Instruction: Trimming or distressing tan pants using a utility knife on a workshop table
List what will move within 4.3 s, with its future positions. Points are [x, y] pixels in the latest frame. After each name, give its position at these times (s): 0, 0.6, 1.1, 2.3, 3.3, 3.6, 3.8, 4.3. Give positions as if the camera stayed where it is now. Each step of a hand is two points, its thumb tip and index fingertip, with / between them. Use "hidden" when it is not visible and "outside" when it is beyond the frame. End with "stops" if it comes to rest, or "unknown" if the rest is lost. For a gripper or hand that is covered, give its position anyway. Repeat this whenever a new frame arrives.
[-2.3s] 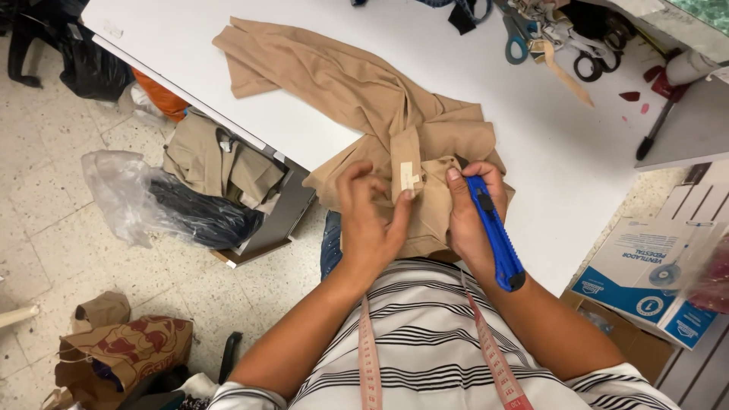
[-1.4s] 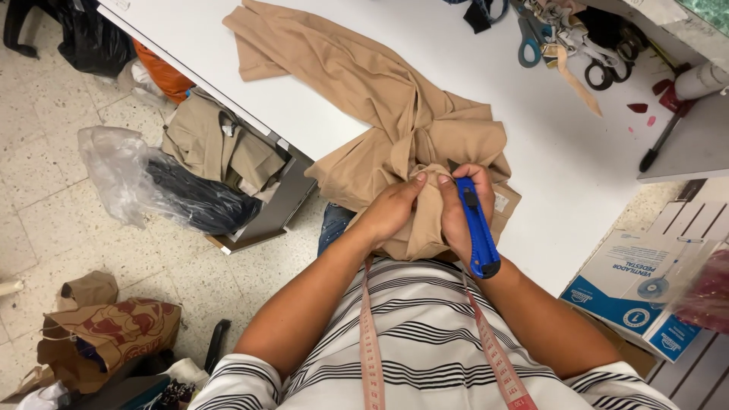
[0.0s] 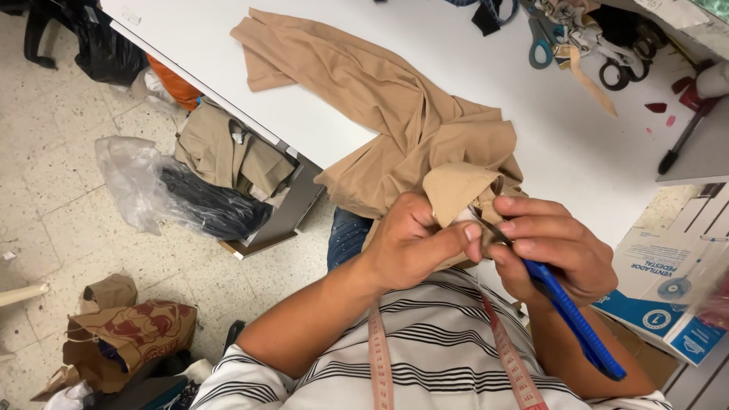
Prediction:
tan pants: [410, 134] [415, 131] [420, 133] [378, 90] [348, 43] [349, 45] [354, 41] [340, 51]
blue utility knife: [558, 302] [560, 304] [594, 278] [509, 198] [456, 219] [460, 221] [476, 217] [480, 245]
left hand: [480, 228]/[478, 256] [461, 248]/[460, 273] [453, 230]/[482, 204] [433, 143]/[426, 164] [409, 98]/[413, 130] [405, 108]/[401, 151] [401, 108]/[400, 151] [385, 131]/[385, 180]
right hand: [493, 248]/[519, 243] [508, 255]/[535, 246] [551, 230]/[567, 198] [448, 162]/[479, 136] [422, 141]/[425, 123] [429, 159]/[457, 142] [434, 163]/[455, 150] [441, 190]/[463, 185]

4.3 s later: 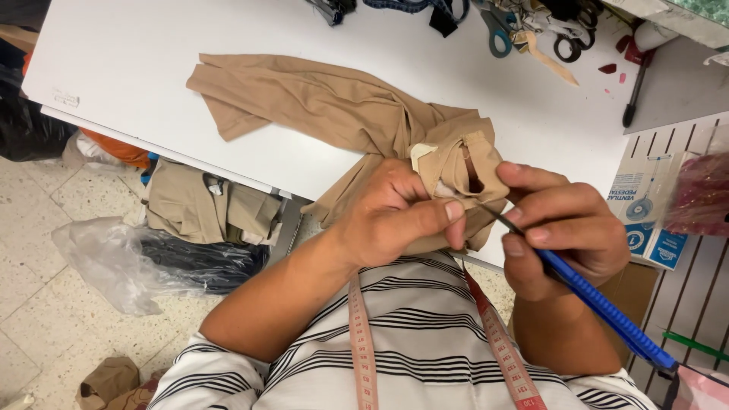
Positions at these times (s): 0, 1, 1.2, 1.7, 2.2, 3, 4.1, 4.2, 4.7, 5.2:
tan pants: [382, 131] [372, 137] [373, 144] [397, 145] [459, 176] [450, 151] [408, 141] [412, 139] [412, 152] [410, 153]
blue utility knife: [581, 290] [534, 308] [544, 310] [593, 235] outside [590, 176] [636, 187] [641, 191] [616, 197] [612, 175]
left hand: [464, 209]/[463, 245] [400, 250]/[424, 280] [403, 254]/[417, 282] [467, 214]/[465, 171] [419, 270]/[406, 263] [494, 206]/[479, 168] [402, 243]/[424, 244] [399, 243]/[414, 242] [473, 218]/[476, 212] [439, 250]/[455, 211]
right hand: [517, 241]/[541, 235] [490, 256]/[507, 253] [524, 283]/[527, 265] [551, 151]/[571, 158] outside [531, 115]/[555, 112] [636, 134]/[645, 141] [634, 135]/[644, 142] [608, 109]/[631, 124] [583, 87]/[610, 99]

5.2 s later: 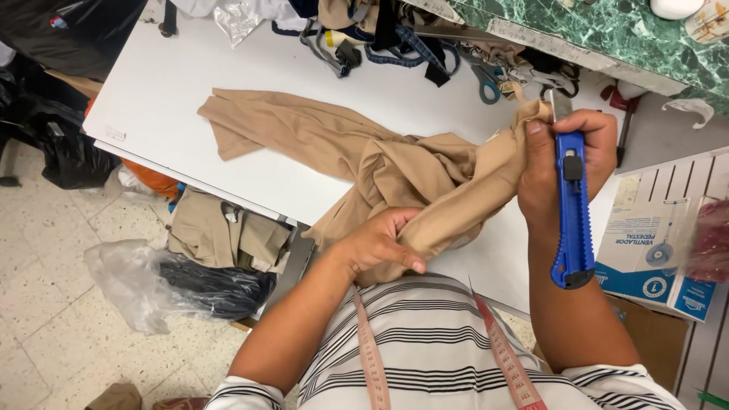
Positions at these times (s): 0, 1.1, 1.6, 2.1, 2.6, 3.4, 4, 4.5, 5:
tan pants: [393, 177] [380, 169] [381, 172] [379, 178] [403, 178] [421, 157] [419, 151] stops
blue utility knife: [571, 196] [507, 240] [470, 250] [458, 276] [466, 272] [655, 292] [598, 303] [610, 311] [601, 297]
left hand: [421, 268]/[440, 233] [446, 211]/[437, 246] [417, 216]/[416, 227] [428, 244]/[429, 255] [428, 209]/[439, 222] [499, 178]/[510, 199] [520, 196]/[526, 222] [500, 200]/[499, 235] [494, 214]/[491, 254]
right hand: [537, 119]/[561, 129] [456, 190]/[471, 183] [427, 210]/[444, 198] [429, 222]/[445, 227] [438, 232]/[449, 212] [572, 228]/[556, 219] [532, 242]/[557, 242] [538, 244]/[563, 249] [558, 253]/[581, 247]

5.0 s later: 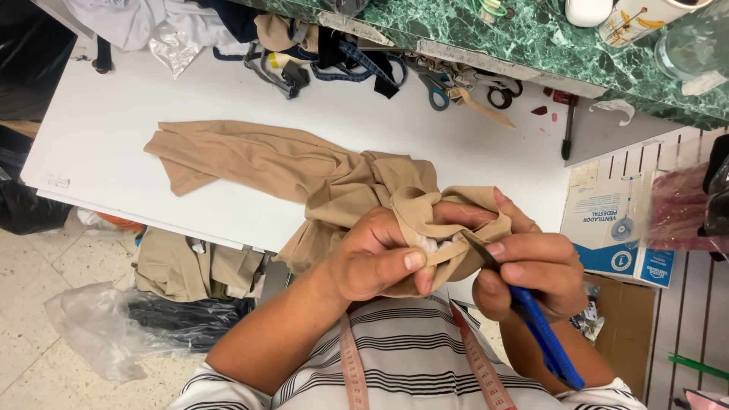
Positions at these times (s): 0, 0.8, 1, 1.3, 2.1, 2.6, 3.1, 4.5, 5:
tan pants: [347, 188] [338, 178] [338, 182] [336, 181] [338, 180] [338, 173] [342, 174] [339, 179] [334, 180]
blue utility knife: [533, 321] [462, 233] [457, 235] [451, 240] [473, 224] [501, 280] [490, 287] [450, 240] [458, 240]
left hand: [418, 256]/[425, 290] [407, 238]/[399, 236] [403, 227]/[389, 243] [392, 197]/[400, 221] [389, 217]/[390, 242] [408, 202]/[417, 223] [423, 218]/[433, 242] [376, 240]/[373, 224] [373, 266]/[375, 195]
right hand: [493, 278]/[512, 271] [409, 194]/[423, 192] [407, 199]/[421, 194] [391, 216]/[412, 195] [410, 198]/[418, 181] [436, 239]/[423, 231] [433, 243]/[445, 235] [401, 195]/[415, 193] [402, 197]/[419, 194]

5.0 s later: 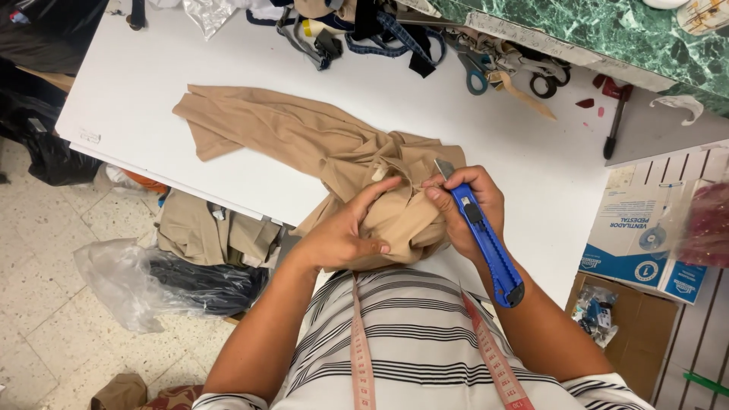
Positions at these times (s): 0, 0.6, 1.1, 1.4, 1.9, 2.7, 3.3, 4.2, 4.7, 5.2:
tan pants: [359, 162] [361, 166] [364, 165] [369, 169] [357, 165] [363, 171] [366, 177] [351, 168] stops
blue utility knife: [482, 236] [461, 241] [465, 243] [465, 229] [523, 294] [546, 294] [540, 265] [464, 225] [454, 222] [447, 229]
left hand: [391, 254]/[399, 182] [416, 187]/[418, 217] [397, 199]/[400, 226] [400, 209]/[403, 229] [432, 226]/[438, 246] [409, 259]/[446, 218] [380, 210]/[410, 211] [395, 222]/[390, 195] [388, 204]/[378, 207] [389, 204]/[387, 224]
right hand: [428, 185]/[446, 184] [427, 191]/[439, 193] [430, 195]/[451, 194] [431, 181]/[453, 180] [460, 241]/[475, 227] [489, 256]/[503, 248] [497, 223]/[500, 192] [401, 188]/[419, 184] stops

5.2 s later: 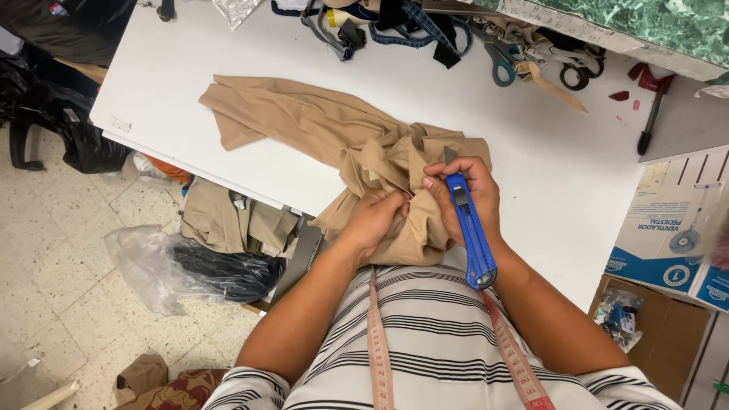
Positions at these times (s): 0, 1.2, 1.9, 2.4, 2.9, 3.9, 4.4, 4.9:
tan pants: [376, 157] [384, 154] [385, 155] [387, 154] [374, 163] [379, 159] [387, 161] [390, 169]
blue utility knife: [469, 222] [545, 300] [555, 301] [567, 259] [489, 266] [495, 264] [494, 304] [539, 232]
left hand: [410, 195]/[407, 215] [464, 219]/[461, 250] [434, 256]/[471, 220] [418, 212]/[424, 185] [420, 303]/[432, 281] [417, 249]/[430, 185] [412, 252]/[426, 189] [399, 251]/[420, 197]
right hand: [424, 179]/[446, 173] [472, 241]/[487, 240] [495, 251]/[517, 251] [513, 183]/[523, 183] [432, 257]/[431, 230] [475, 209]/[458, 204] [454, 235]/[452, 227] [510, 194]/[511, 182]

